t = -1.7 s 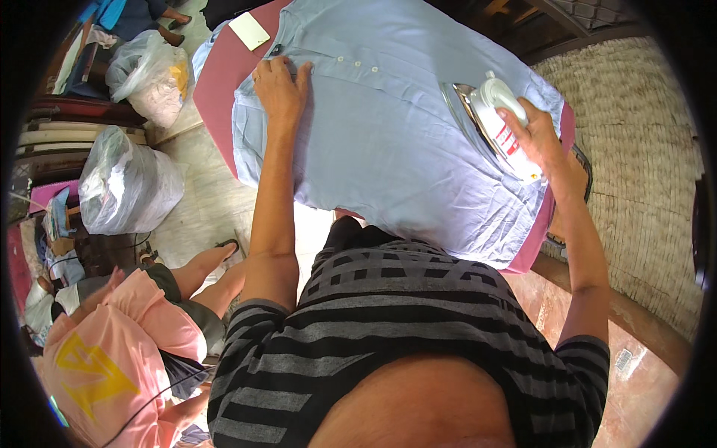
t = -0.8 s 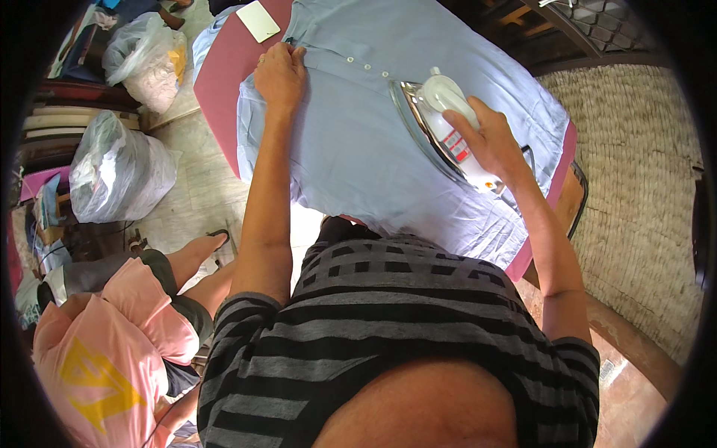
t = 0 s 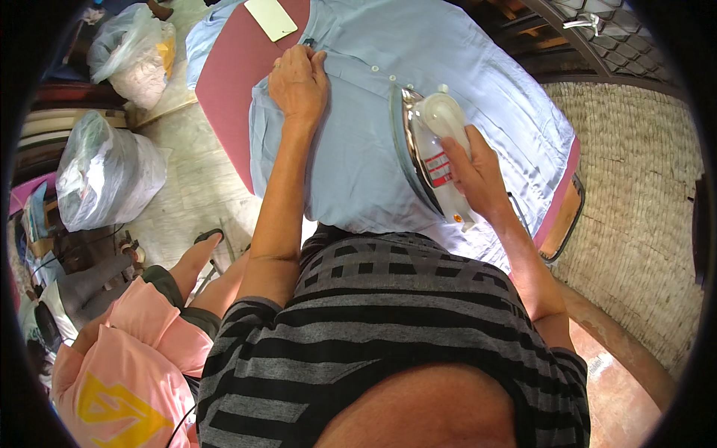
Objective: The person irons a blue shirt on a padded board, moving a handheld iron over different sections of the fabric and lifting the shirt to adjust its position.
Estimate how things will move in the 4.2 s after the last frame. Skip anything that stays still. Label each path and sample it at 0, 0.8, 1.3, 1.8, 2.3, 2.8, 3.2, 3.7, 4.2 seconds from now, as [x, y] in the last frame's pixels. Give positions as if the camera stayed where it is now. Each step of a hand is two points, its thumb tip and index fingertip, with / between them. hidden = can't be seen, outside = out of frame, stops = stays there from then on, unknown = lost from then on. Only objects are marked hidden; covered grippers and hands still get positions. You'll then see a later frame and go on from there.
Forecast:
white clothes iron: [437, 155] [405, 139] [400, 128] [479, 162] [454, 125] [504, 164] [514, 157] [539, 218] [568, 242]
left hand: [324, 54]/[311, 57] [320, 49]/[307, 56] [318, 53]/[306, 56] [393, 90]/[385, 58] [379, 89]/[369, 55] [420, 113]/[416, 75] [424, 122]/[422, 85] [438, 124]/[436, 86] [539, 168]/[552, 170]
right hand: [442, 139]/[447, 149] [410, 122]/[418, 137] [398, 122]/[408, 124] [493, 150]/[488, 157] [449, 95]/[450, 106] [510, 151]/[504, 154] [520, 141]/[512, 142] [547, 201]/[545, 188] [585, 228]/[574, 239]

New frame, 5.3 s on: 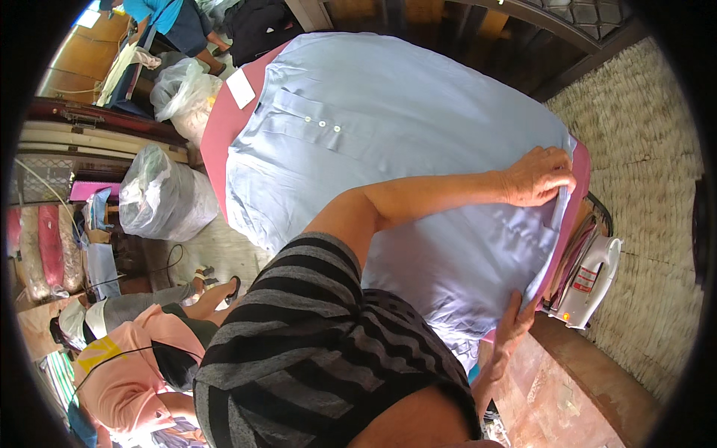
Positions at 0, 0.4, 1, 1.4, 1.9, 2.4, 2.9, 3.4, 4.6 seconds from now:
white clothes iron: [585, 280] [585, 280] [585, 280] [585, 280] [585, 280] [585, 280] [586, 282] [597, 271] [323, 59]
light blue buttoned shirt: [409, 162] [424, 184] [424, 190] [435, 189] [428, 191] [425, 180] stops
left hand: [556, 191]/[568, 194] [571, 233]/[582, 232] [379, 127]/[373, 102] [357, 71]/[349, 53] [366, 73]/[347, 48] [368, 82]/[358, 53] [356, 78]/[351, 50] [330, 69]/[315, 59] [298, 76]/[295, 73]
right hand: [517, 294]/[529, 285] [527, 319]/[538, 308] [599, 291]/[609, 289] [617, 270]/[625, 272] [492, 97]/[496, 91] [546, 127]/[564, 106] [610, 263]/[612, 265] [616, 241]/[614, 246] [316, 39]/[339, 33]

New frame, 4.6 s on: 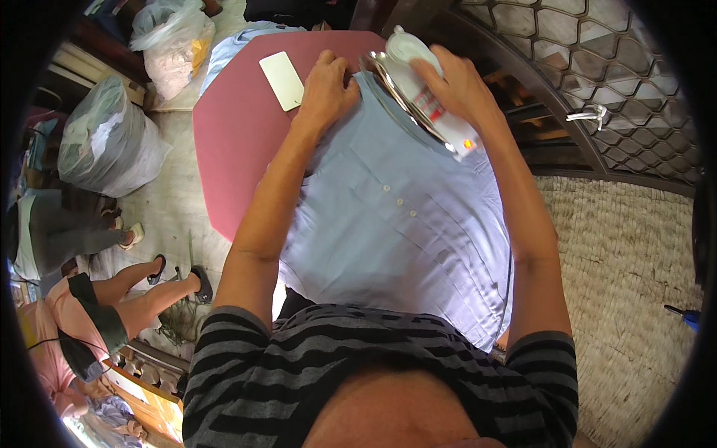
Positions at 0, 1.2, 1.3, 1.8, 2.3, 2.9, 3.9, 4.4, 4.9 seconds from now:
white clothes iron: [419, 94] [416, 103] [413, 92] [414, 113] [413, 111] [408, 127] [469, 284] [348, 253] [315, 234]
light blue buttoned shirt: [403, 207] [403, 207] [403, 207] [403, 207] [403, 207] [403, 207] [394, 202] [412, 247] [416, 233]
left hand: [353, 78]/[350, 72] [353, 73]/[346, 70] [358, 72]/[350, 70] [345, 68]/[343, 61] [406, 224]/[402, 185] [296, 187]/[272, 160] [285, 166]/[273, 161] [281, 156]/[275, 153] [269, 203]/[258, 197]
right hand: [416, 62]/[431, 64] [412, 65]/[430, 72] [408, 55]/[428, 63] [411, 80]/[422, 76] [401, 73]/[413, 71] [398, 79]/[411, 86] [484, 239]/[489, 234] [352, 226]/[379, 220] [304, 199]/[331, 189]

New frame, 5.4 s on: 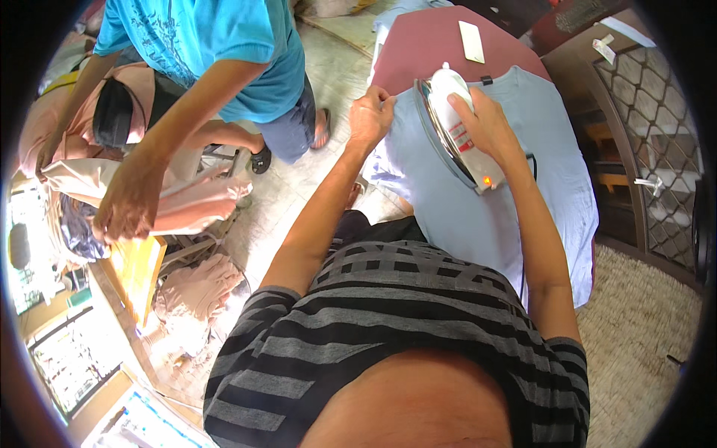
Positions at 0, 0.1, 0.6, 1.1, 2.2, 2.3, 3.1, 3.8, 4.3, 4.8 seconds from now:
white clothes iron: [457, 130] [448, 125] [440, 133] [437, 123] [531, 171] [540, 165] [537, 113] [531, 113] [542, 123] [534, 119]
light blue buttoned shirt: [482, 202] [482, 203] [478, 205] [473, 203] [496, 171] stops
left hand: [390, 98]/[381, 98] [387, 98]/[382, 98] [380, 104]/[376, 103] [383, 111]/[374, 111] [437, 91]/[438, 77] [439, 90]/[440, 76] [434, 92]/[433, 74] [465, 112]/[469, 102] [478, 111]/[475, 105] [476, 102]/[478, 97]
right hand: [445, 92]/[458, 101] [440, 89]/[451, 99] [433, 101]/[448, 106] [441, 104]/[456, 114] [546, 155]/[547, 165] [554, 151]/[555, 161] [541, 102]/[544, 106] [539, 108]/[539, 103] [558, 122]/[562, 125] [549, 120]/[553, 119]

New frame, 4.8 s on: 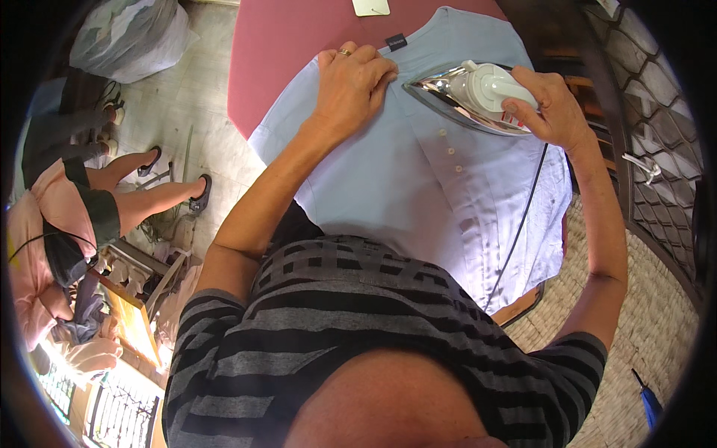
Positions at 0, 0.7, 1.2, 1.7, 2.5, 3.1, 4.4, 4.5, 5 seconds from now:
white clothes iron: [479, 99] [432, 89] [371, 69] [345, 121] [392, 184] [383, 211] [416, 123] [418, 119] [410, 115]
light blue buttoned shirt: [437, 162] [437, 162] [415, 175] [416, 218] [455, 186] stops
left hand: [389, 78]/[391, 70] [325, 64]/[314, 56] [293, 108]/[276, 102] [282, 110]/[273, 111] [325, 94]/[327, 65] [323, 95]/[325, 67] [323, 85]/[346, 56] stops
right hand: [505, 103]/[511, 93] [452, 97]/[463, 82] [362, 56]/[386, 53] [337, 107]/[371, 110] [416, 180]/[411, 189] [403, 212]/[402, 219] [434, 117]/[434, 118] [439, 115]/[438, 118] [427, 117]/[429, 111]

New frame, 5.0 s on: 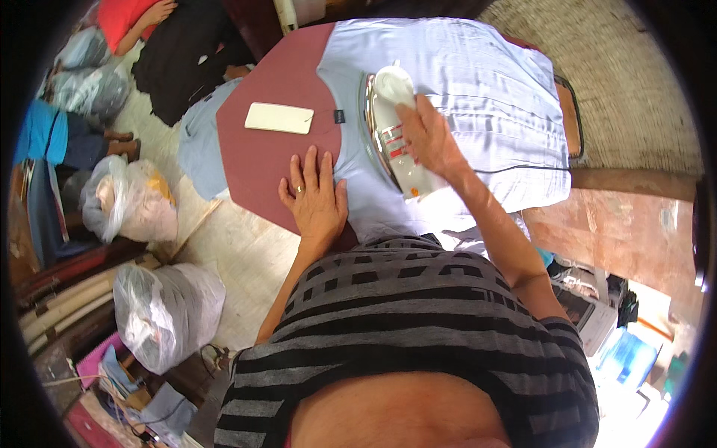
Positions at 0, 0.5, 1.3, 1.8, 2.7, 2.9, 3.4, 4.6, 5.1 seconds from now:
white clothes iron: [397, 132] [413, 157] [503, 112] [461, 83] [459, 83] [439, 83] [444, 77] [579, 128] [572, 119]
light blue buttoned shirt: [454, 118] [454, 118] [454, 118] [454, 118] [454, 118] [454, 118] [454, 118] [454, 118] [496, 134]
left hand: [340, 184]/[327, 155] [338, 179]/[325, 151] [411, 111]/[406, 95] [395, 112]/[384, 87] [396, 114]/[376, 83] [398, 114]/[375, 82] [402, 115]/[374, 82] [546, 204]/[551, 197] [538, 180]/[538, 178]
right hand: [403, 122]/[398, 118] [414, 149]/[416, 142] [507, 100]/[505, 97] [457, 75]/[458, 68] [470, 82]/[465, 69] [453, 83]/[451, 70] [455, 74]/[453, 60] [583, 105]/[583, 115] [581, 100]/[583, 98]

